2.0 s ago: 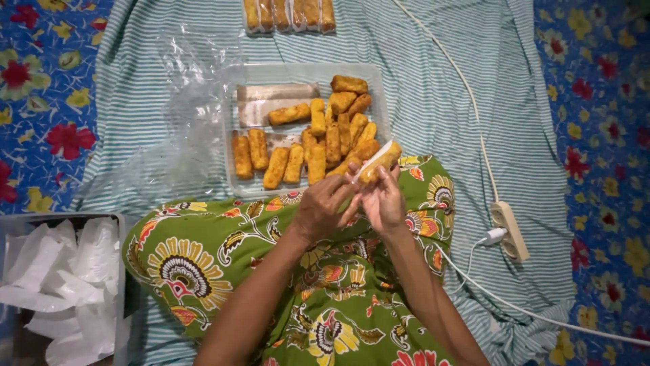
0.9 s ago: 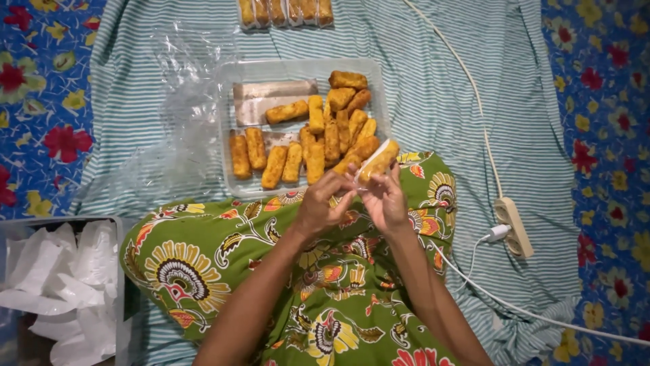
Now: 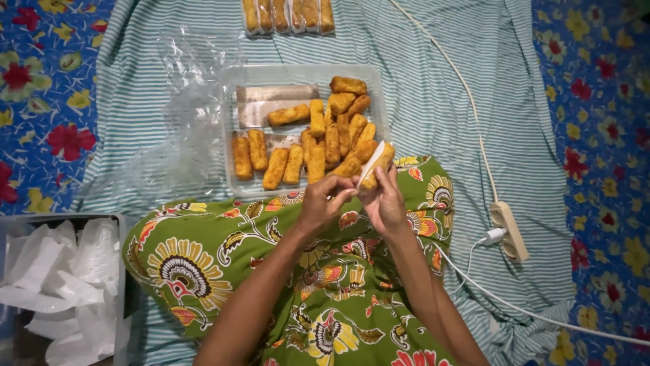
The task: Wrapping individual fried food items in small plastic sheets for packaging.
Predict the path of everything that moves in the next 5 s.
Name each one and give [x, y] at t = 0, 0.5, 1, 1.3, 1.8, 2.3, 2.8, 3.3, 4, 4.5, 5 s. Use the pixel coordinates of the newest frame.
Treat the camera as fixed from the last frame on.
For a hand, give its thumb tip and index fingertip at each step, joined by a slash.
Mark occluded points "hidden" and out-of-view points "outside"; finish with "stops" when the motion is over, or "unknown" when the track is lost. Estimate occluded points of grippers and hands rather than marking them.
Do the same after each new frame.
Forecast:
fried roll in clear plastic wrapper: [377, 166] [375, 168] [371, 170] [367, 172] [363, 175] [360, 180] [358, 179] [350, 182] [349, 183] [352, 186] [343, 198]
left hand: [355, 192]/[352, 187] [351, 193]/[350, 186] [351, 189]/[350, 181] [348, 190]/[348, 185] [351, 194]/[349, 184] [347, 197]/[340, 194] [350, 196]/[352, 196] [352, 202]/[349, 183] [351, 204]/[346, 180] [347, 204]/[346, 183] [343, 189]/[333, 165]
right hand: [379, 169]/[382, 158] [383, 167]/[377, 160] [381, 168]/[370, 163] [377, 170]/[366, 168] [370, 173]/[358, 169] [366, 177]/[357, 168] [363, 177]/[358, 164] [357, 180]/[362, 174] [366, 183]/[339, 180] [355, 195]/[345, 184] [346, 209]/[345, 186]

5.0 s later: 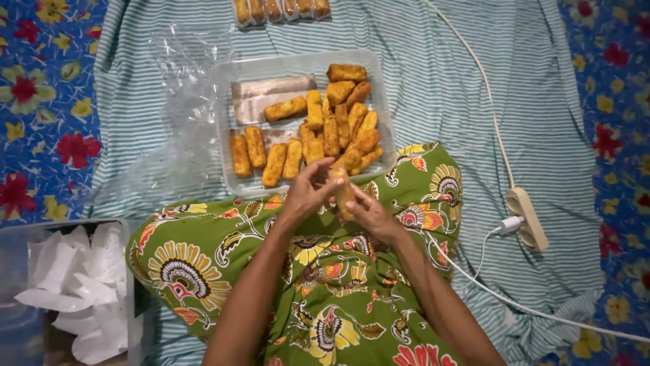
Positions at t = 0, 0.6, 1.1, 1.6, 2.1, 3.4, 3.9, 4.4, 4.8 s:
left hand: [342, 184]/[332, 159] [328, 168]/[325, 161] [323, 171]/[325, 168] [317, 176]/[324, 172] [316, 184]/[332, 174] [320, 179]/[328, 175] [324, 176]/[327, 170] [322, 172]/[325, 166] [324, 174]/[322, 173]

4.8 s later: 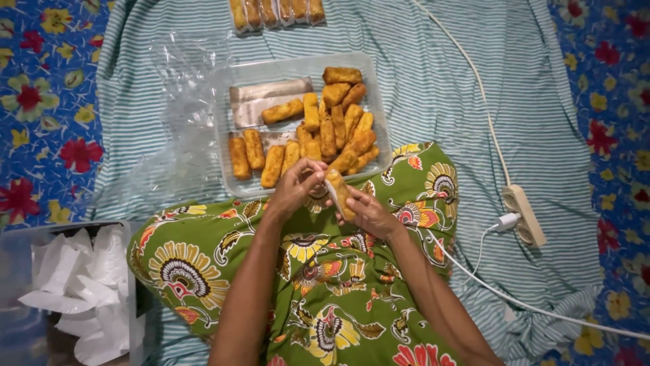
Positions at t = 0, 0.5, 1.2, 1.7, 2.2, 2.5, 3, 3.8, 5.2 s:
right hand: [347, 198]/[337, 183] [346, 199]/[336, 184] [345, 198]/[335, 183] [347, 199]/[335, 186] [348, 198]/[336, 186] [349, 198]/[336, 185] [348, 198]/[336, 185] [346, 197]/[335, 183] [338, 223]/[335, 185]

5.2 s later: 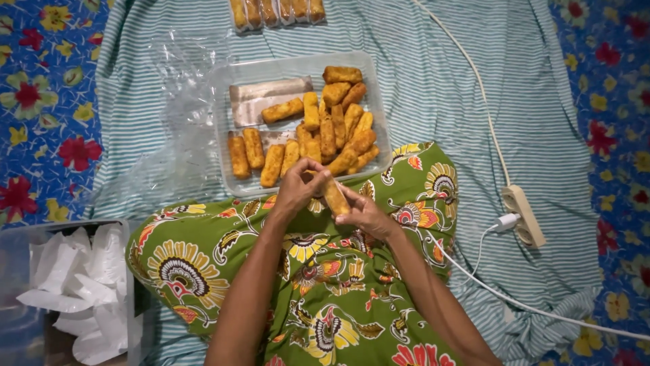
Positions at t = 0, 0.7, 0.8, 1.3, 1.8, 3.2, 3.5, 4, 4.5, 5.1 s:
left hand: [328, 174]/[322, 170] [321, 167]/[318, 171] [315, 165]/[318, 163] [322, 173]/[323, 164] [319, 169]/[321, 160] [323, 175]/[321, 171] [316, 166]/[315, 164] [316, 167]/[316, 165] [321, 173]/[320, 170] [321, 173]/[320, 171]
right hand: [337, 221]/[335, 183] [335, 225]/[333, 183] [335, 223]/[334, 181] [344, 211]/[339, 180] [347, 206]/[337, 178] stops

